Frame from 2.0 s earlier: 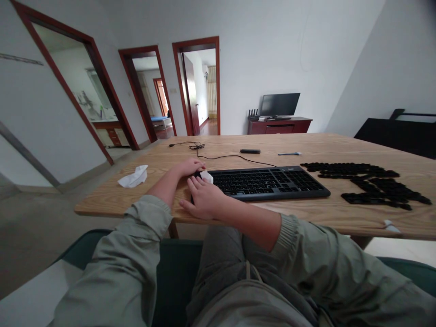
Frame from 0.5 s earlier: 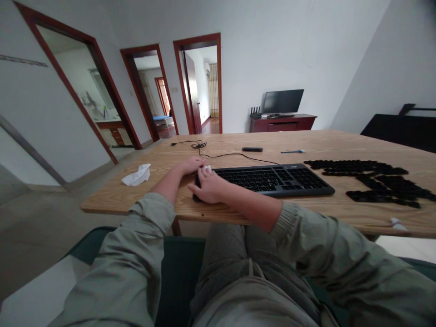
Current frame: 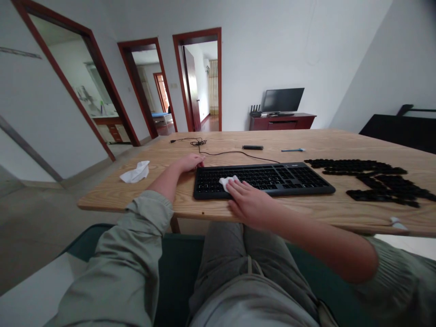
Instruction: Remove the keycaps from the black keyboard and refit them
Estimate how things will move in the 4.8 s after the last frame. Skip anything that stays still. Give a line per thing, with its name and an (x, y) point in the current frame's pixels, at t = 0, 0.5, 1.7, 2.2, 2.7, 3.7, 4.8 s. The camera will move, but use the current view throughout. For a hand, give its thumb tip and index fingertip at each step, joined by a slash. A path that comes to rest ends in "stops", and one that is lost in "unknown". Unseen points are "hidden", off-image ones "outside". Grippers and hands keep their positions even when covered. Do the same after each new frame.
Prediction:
white cleaning wipe: (228, 182) (307, 171) (217, 170) (233, 178) (305, 177) (187, 130) (185, 152)
left hand: (205, 158)/(203, 167) (207, 159)/(203, 168) (207, 160)/(205, 167) (207, 159)/(205, 167) (215, 157)/(213, 160) (175, 131)/(170, 129) (210, 162)/(208, 158)
right hand: (230, 201)/(226, 185) (303, 182)/(303, 175) (218, 184)/(208, 174) (246, 192)/(228, 184) (316, 180)/(302, 165) (276, 193)/(269, 177) (270, 272)/(269, 255)

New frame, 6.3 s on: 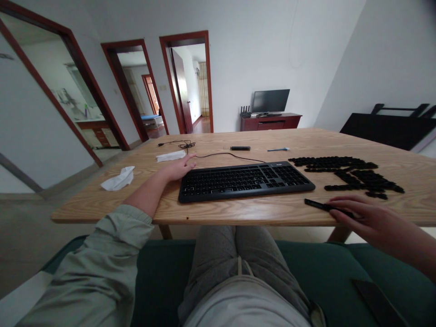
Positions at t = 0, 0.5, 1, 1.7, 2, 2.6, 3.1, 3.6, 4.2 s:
long black spacebar keycap: (326, 208) (229, 168) (225, 172) (223, 184) (223, 185) (223, 190) stops
left hand: (196, 164)/(196, 155) (218, 182)/(221, 167) (216, 177)/(217, 173) (215, 187)/(212, 190) (216, 190)/(216, 189) (214, 193)/(214, 189) (213, 192)/(215, 190) (213, 193)/(217, 191) (215, 198)/(216, 192)
right hand: (333, 214)/(326, 206) (241, 178)/(235, 172) (235, 178)/(230, 171) (233, 185)/(236, 188) (234, 188)/(233, 181) (234, 191)/(234, 189) (237, 191)/(235, 189) (235, 191)/(230, 193) (238, 198)/(230, 193)

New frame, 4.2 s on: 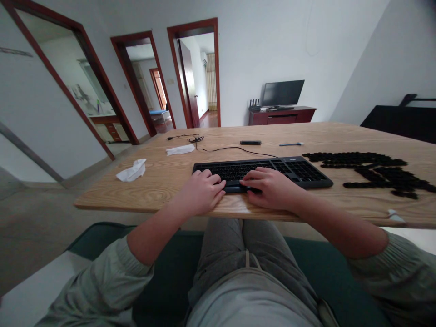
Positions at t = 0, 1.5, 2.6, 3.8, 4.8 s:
small black keycap: (347, 185) (347, 185) (345, 185) (237, 172) (193, 185)
small black keycap: hidden (357, 186) (353, 186) (243, 167) (245, 167)
left hand: (225, 192)/(226, 185) (205, 157)/(203, 161) (204, 156)/(203, 157) (237, 179)/(240, 173) (192, 187)/(194, 184)
right hand: (249, 193)/(240, 187) (274, 195)/(261, 187) (344, 187)/(335, 182) (237, 172)/(243, 170) (241, 170)/(240, 168)

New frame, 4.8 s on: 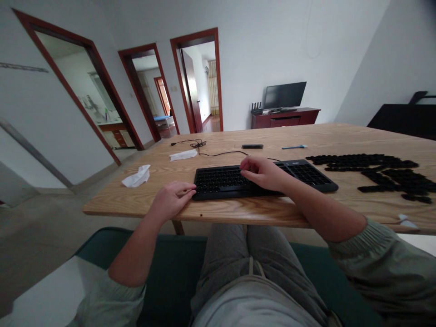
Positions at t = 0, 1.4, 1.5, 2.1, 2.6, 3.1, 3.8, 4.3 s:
right hand: (242, 174)/(242, 172) (244, 179)/(242, 177) (244, 179)/(242, 178) (244, 180)/(242, 179) stops

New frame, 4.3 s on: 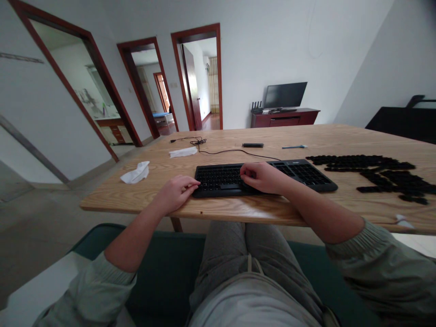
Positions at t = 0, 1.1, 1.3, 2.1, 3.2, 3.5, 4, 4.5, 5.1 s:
small black keycap: (247, 173) (248, 172) (247, 172) (248, 173) (203, 187) stops
left hand: (197, 187)/(200, 186) (196, 190)/(201, 191) (198, 191)/(203, 191) (196, 192)/(202, 192) (194, 191)/(201, 192) (195, 190)/(199, 190) (194, 189)/(199, 187) (194, 189)/(199, 190) (191, 194)/(200, 193)
right hand: (245, 179)/(243, 180) (245, 180)/(242, 180) (244, 180)/(243, 180) (244, 181)/(243, 180) (210, 190)/(204, 189) (202, 191)/(199, 191) (201, 189)/(198, 190) (202, 190)/(198, 192) (204, 193)/(199, 193)

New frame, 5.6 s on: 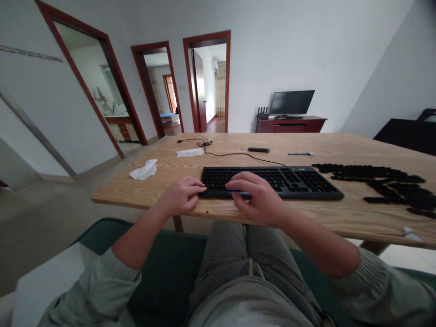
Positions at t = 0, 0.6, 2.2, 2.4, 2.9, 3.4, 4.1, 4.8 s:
small black keycap: hidden hidden (302, 178) (258, 161) (254, 162) (278, 183) (416, 213) (413, 209)
left hand: (196, 195)/(207, 191) (204, 155)/(205, 155) (195, 157)/(197, 157) stops
right hand: (235, 196)/(225, 190) (276, 278)/(269, 281) (304, 178)/(302, 174) (261, 158)/(255, 159) (252, 158)/(247, 163) (275, 188)/(271, 184) (425, 215)/(416, 214) outside/(430, 189)

